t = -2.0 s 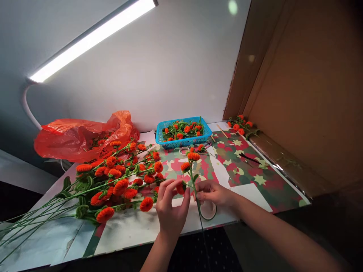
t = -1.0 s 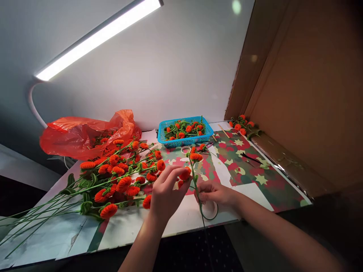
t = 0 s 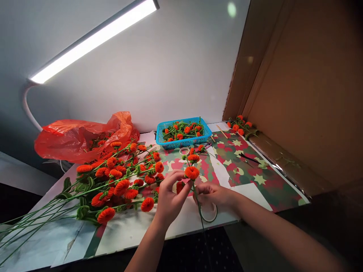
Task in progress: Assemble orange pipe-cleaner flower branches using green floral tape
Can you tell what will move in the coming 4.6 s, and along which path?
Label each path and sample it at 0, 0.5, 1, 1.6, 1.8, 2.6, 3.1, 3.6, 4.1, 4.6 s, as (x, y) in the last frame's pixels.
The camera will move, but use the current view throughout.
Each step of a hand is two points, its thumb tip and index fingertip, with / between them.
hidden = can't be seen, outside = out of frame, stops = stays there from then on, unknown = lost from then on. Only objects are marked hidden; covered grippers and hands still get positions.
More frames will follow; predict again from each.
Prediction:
left hand: (190, 182)/(192, 179) (191, 189)/(188, 180) (182, 194)/(183, 182) (184, 178)/(180, 173) (184, 180)/(179, 175) (179, 184)/(180, 179) (193, 198)/(195, 196) (192, 194)/(190, 191) (196, 195)/(194, 197) (188, 199)/(189, 191)

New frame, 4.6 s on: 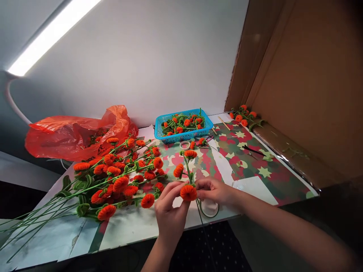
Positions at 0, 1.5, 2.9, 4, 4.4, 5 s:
green floral tape roll: (209, 206) (213, 212) stops
left hand: (189, 196)/(189, 188) (200, 205)/(204, 209) (194, 183)/(199, 178) (192, 183)/(196, 182) (157, 162)/(156, 160) (170, 120)/(169, 119)
right hand: (194, 197)/(197, 198) (197, 201)/(198, 205) (193, 193)/(204, 198) (191, 194)/(201, 199) (191, 194)/(196, 198) (194, 194)/(200, 199)

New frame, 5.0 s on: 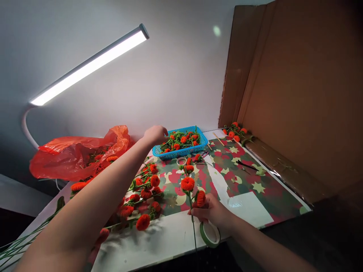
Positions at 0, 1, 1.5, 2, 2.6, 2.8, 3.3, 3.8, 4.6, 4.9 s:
orange pipe-cleaner flower branch: (190, 196) (191, 197) (191, 196) (192, 196) (191, 194) (192, 193) (194, 188) (191, 193) stops
green floral tape roll: (210, 233) hidden hidden hidden (205, 224) (207, 231) (208, 238) (207, 240) stops
green pipe-cleaner leaf: hidden hidden hidden hidden hidden (160, 131) (176, 202) (184, 209) (188, 204) (187, 202)
left hand: (168, 138)/(168, 137) (177, 139)/(181, 140) (165, 154)/(166, 153) (169, 151)/(169, 150) (162, 142)/(164, 136) (161, 134)/(160, 130) (178, 209)/(165, 206) (187, 215)/(184, 213) (190, 213)/(188, 208) (193, 216)/(191, 208)

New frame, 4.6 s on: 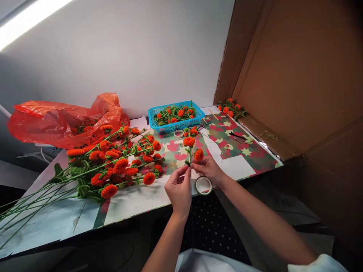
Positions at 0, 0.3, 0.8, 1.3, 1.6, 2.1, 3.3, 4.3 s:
orange pipe-cleaner flower branch: (191, 153) (190, 153) (191, 151) (184, 149) (185, 148) (187, 150) (185, 151) (189, 152)
left hand: (190, 169)/(188, 167) (193, 171)/(190, 166) (190, 171)/(187, 168) (188, 169)/(187, 167) (190, 168)/(190, 167) (190, 169)/(192, 171) (187, 170)/(189, 175) (192, 179)/(193, 177)
right hand: (190, 165)/(194, 170) (189, 165)/(191, 169) (191, 168)/(191, 173) (187, 165)/(187, 169) (188, 165)/(189, 171) (189, 168)/(192, 175) (189, 172)/(187, 171) (191, 173)/(193, 174)

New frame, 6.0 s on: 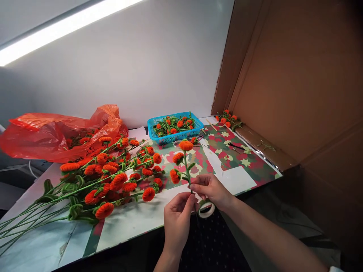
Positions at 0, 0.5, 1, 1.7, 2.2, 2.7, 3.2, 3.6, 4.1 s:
orange pipe-cleaner flower branch: (186, 166) (184, 170) (177, 175) (178, 177) (180, 176) (180, 177) (184, 165) (189, 162) (185, 159)
green floral tape roll: (206, 209) (202, 214) (203, 217) (203, 218) (203, 216) (203, 217) (202, 209) (206, 207) (207, 209)
green pipe-cleaner leaf: (185, 178) (189, 180) (181, 183) (182, 185) (184, 186) (185, 180) (187, 175) hidden hidden
left hand: (194, 196)/(196, 199) (186, 195)/(184, 190) (182, 187)/(186, 184) (181, 190)/(186, 188) (182, 189)/(188, 185) (184, 190)/(188, 190) (191, 187)/(194, 191) (192, 190)/(195, 195) (193, 183)/(195, 185)
right hand: (189, 187)/(192, 190) (187, 192)/(190, 195) (178, 195)/(186, 198) (178, 197)/(186, 199) (183, 197)/(188, 199) (182, 197)/(187, 198) (183, 181)/(188, 187) (192, 185)/(190, 191) (189, 178)/(194, 186)

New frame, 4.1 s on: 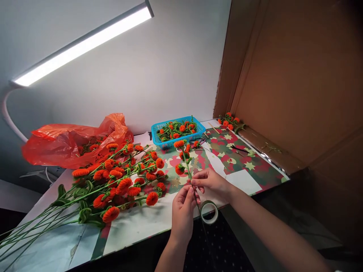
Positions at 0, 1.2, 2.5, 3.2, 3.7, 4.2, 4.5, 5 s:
orange pipe-cleaner flower branch: (187, 163) (209, 143) (199, 150) stops
green floral tape roll: (209, 213) (212, 171) (207, 172) (206, 173) stops
small orange flower sprig: hidden (189, 147) (187, 157) (192, 152) (192, 153) (193, 152) (193, 151) (201, 151)
left hand: (195, 187)/(198, 189) (200, 151)/(198, 157) (200, 165)/(198, 163) (196, 164)/(193, 162) (200, 168)/(195, 163) (202, 170)/(200, 164) (200, 169)/(197, 164) (201, 169)/(201, 170)
right hand: (191, 182)/(197, 190) (209, 153)/(212, 158) (195, 162)/(200, 166) (196, 163)/(201, 167) (197, 162)/(200, 166) stops

